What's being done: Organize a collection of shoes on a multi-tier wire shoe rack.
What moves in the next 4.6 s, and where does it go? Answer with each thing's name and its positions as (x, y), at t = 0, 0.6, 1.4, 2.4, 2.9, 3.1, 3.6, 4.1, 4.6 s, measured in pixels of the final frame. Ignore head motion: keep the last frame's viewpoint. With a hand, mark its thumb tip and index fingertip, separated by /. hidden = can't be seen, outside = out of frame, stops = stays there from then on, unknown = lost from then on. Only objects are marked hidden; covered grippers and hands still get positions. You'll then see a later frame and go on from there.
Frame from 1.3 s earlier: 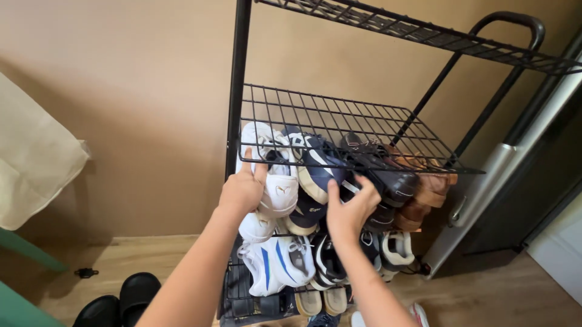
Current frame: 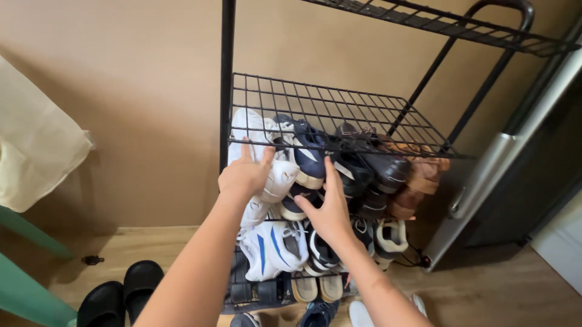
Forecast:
navy sneaker with teal logo: (246, 321) (246, 321) (246, 321) outside outside outside outside outside outside
navy Puma sneaker with white stripe: (308, 153) (316, 163) (316, 163) hidden hidden hidden hidden hidden hidden
left hand: (272, 149)/(241, 138) (280, 222)/(251, 189) outside outside outside outside outside outside outside
right hand: (298, 199)/(329, 157) (297, 244)/(328, 201) outside outside outside outside outside outside outside

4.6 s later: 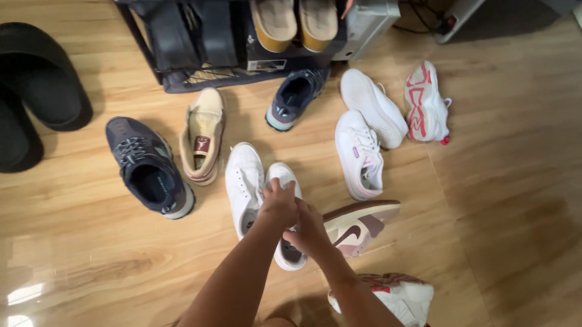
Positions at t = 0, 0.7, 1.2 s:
plain white low-top sneaker: (286, 216) (285, 168) (279, 101)
left hand: (294, 212)/(291, 186) (283, 151)/(276, 118) (284, 83)/(254, 10)
right hand: (284, 231)/(292, 197) (303, 162)/(302, 148) (322, 86)/(323, 52)

